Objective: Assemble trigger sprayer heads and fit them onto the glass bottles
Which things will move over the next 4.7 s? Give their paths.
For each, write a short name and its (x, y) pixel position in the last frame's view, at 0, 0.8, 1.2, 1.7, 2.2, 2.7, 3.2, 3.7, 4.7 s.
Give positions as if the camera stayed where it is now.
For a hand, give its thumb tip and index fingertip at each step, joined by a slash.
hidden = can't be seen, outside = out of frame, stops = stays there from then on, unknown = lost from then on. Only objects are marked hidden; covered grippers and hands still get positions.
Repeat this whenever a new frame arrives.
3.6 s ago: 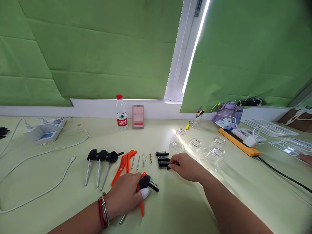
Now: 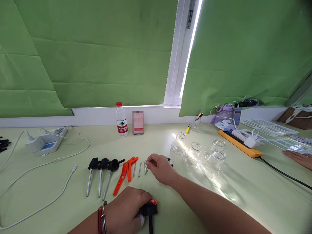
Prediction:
black sprayer head with metal tube: (149, 209) (148, 185) (179, 156) (171, 164) (168, 167) (152, 195) (81, 155) (91, 163) (94, 166)
black sprayer head with metal tube: (114, 165) (114, 165) (115, 163) (117, 161) (120, 158) (123, 161) stops
orange trigger lever: (153, 202) (144, 202) (121, 162) (126, 168) (125, 171) (120, 179) stops
left hand: (135, 218)/(145, 213) (148, 193)/(155, 186) (121, 164)/(120, 164) (120, 173)/(122, 168) (123, 166)/(122, 170) (154, 209)/(160, 178) (88, 153)/(84, 149) (89, 158)/(87, 160) (100, 157)/(97, 155)
right hand: (147, 165)/(147, 169) (146, 184)/(145, 178) (177, 152)/(176, 151) (168, 163)/(168, 159) (166, 168)/(165, 162) (150, 199)/(150, 184) (170, 158)/(170, 152) (173, 154)/(171, 155) (166, 161)/(166, 154)

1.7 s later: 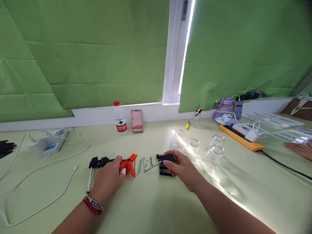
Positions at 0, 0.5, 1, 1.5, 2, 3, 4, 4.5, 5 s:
black sprayer head with metal tube: (167, 161) (164, 164) (149, 191) (81, 156) (91, 163) (94, 165) (89, 166) (85, 166) (85, 166)
black sprayer head with metal tube: (104, 161) (104, 161) (104, 161) (104, 161) (104, 161) (105, 166) (101, 167) (103, 169) (94, 168)
orange trigger lever: (125, 166) (124, 170) (119, 177) stops
small brass nozzle: (152, 164) (152, 164) (152, 164) (152, 164) (152, 164) (152, 164) (152, 164) (152, 165) (153, 178)
left hand: (119, 171)/(121, 167) (122, 165)/(121, 168) (151, 205)/(157, 175) (88, 153)/(83, 149) (89, 158)/(88, 160) (100, 157)/(97, 155) (105, 163)/(109, 158) (107, 171)/(112, 159) (116, 164)/(111, 156)
right hand: (165, 161)/(165, 157) (162, 165)/(163, 159) (147, 195)/(147, 181) (166, 155)/(167, 150) (170, 151)/(169, 152) (164, 158)/(165, 152) (156, 166)/(155, 165) (153, 164)/(153, 167) (155, 174)/(157, 177)

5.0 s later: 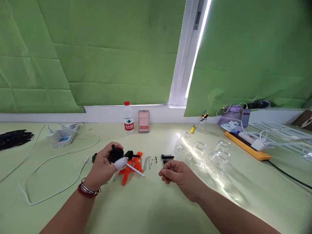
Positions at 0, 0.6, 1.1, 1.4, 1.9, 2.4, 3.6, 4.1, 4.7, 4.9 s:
black sprayer head with metal tube: (116, 155) (144, 173) (137, 170) (139, 172) (138, 173) (138, 172) (139, 174) (141, 175) (139, 174) (139, 173)
small brass nozzle: (160, 174) (170, 171) (168, 164) (168, 168) (168, 168) (168, 169) hidden hidden hidden hidden
left hand: (126, 158)/(122, 150) (141, 168)/(151, 166) (146, 172)/(145, 170) (148, 176)/(147, 174) (148, 176)/(147, 174) (147, 176)/(147, 173) (148, 178)/(147, 176) (149, 180)/(148, 177) (147, 177)/(147, 175) (147, 176)/(147, 174)
right hand: (162, 170)/(163, 173) (169, 168)/(169, 170) (171, 163)/(171, 167) (170, 166)/(169, 169) (170, 166)/(169, 169) (170, 167)/(169, 170) (169, 165)/(170, 178) (168, 165)/(170, 181) (169, 165)/(168, 178) (168, 167)/(168, 173)

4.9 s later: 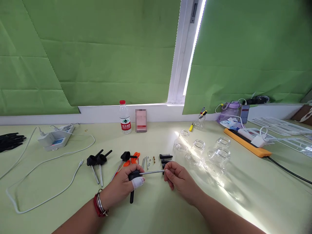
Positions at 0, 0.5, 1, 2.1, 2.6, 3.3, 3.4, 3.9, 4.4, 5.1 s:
black sprayer head with metal tube: (135, 176) (135, 177) (135, 177) (135, 178) (135, 177) (136, 172) (134, 170) (157, 141) (157, 142) (154, 140)
small brass nozzle: hidden hidden hidden hidden hidden (157, 149) (154, 145) (168, 134) (167, 137) (167, 137)
left hand: (143, 179)/(143, 176) (144, 180)/(144, 177) (144, 180)/(144, 177) (144, 181)/(144, 179) (144, 181)/(143, 179) (142, 172)/(143, 164) (140, 170)/(142, 162) (121, 157)/(123, 150) (120, 163)/(130, 152) (119, 162)/(126, 155)
right hand: (165, 168)/(165, 175) (166, 166)/(167, 179) (166, 167)/(167, 180) (163, 170)/(167, 182) (164, 170)/(167, 182) (145, 193)/(151, 200) (145, 187)/(150, 195) (162, 146)/(164, 151) (162, 148)/(164, 150) (159, 150)/(161, 150)

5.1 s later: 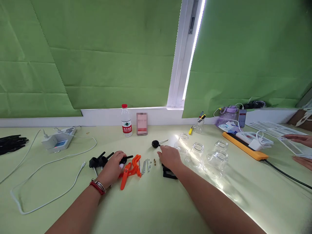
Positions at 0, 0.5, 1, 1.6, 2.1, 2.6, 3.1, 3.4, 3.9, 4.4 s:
black sprayer head with metal tube: (122, 159) (114, 154) (126, 164) (135, 170) (138, 172) (137, 173) (138, 174) stops
small brass nozzle: (155, 164) (154, 165) (157, 167) (163, 171) (167, 167) (168, 166) (167, 167) hidden hidden hidden
left hand: (121, 165)/(128, 158) (115, 160)/(117, 147) (133, 168)/(128, 159) (142, 175)/(141, 163) (144, 173)/(146, 165) (144, 178)/(145, 172) (145, 178)/(145, 173) (144, 178)/(145, 174) stops
right hand: (159, 153)/(161, 153) (156, 164)/(157, 168) (155, 165)/(155, 168) (161, 167)/(165, 173) (166, 167)/(168, 172) (167, 165)/(168, 169) (166, 167)/(167, 170) (166, 167)/(167, 170) (166, 167)/(168, 173) (165, 166)/(168, 178)

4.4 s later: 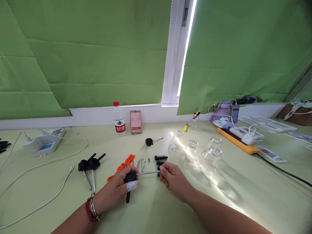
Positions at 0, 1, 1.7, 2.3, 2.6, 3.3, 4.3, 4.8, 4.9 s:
black sprayer head with metal tube: (131, 177) (131, 177) (130, 176) (131, 177) (131, 177) (131, 177) (131, 166) (156, 142) (156, 143)
small brass nozzle: hidden hidden hidden hidden hidden hidden (143, 141) (167, 137) (167, 140)
left hand: (139, 181)/(139, 177) (138, 182)/(139, 178) (138, 181)/(139, 177) (138, 181)/(140, 177) (138, 181)/(140, 177) (138, 182)/(139, 178) (133, 172)/(134, 159) (102, 158)/(101, 151) (100, 161)/(100, 154)
right hand: (159, 166)/(162, 177) (160, 163)/(162, 180) (160, 165)/(161, 175) (159, 167)/(162, 174) (160, 165)/(162, 177) (159, 166)/(162, 179) (141, 176)/(145, 183) (161, 146)/(162, 152) (161, 147)/(163, 153)

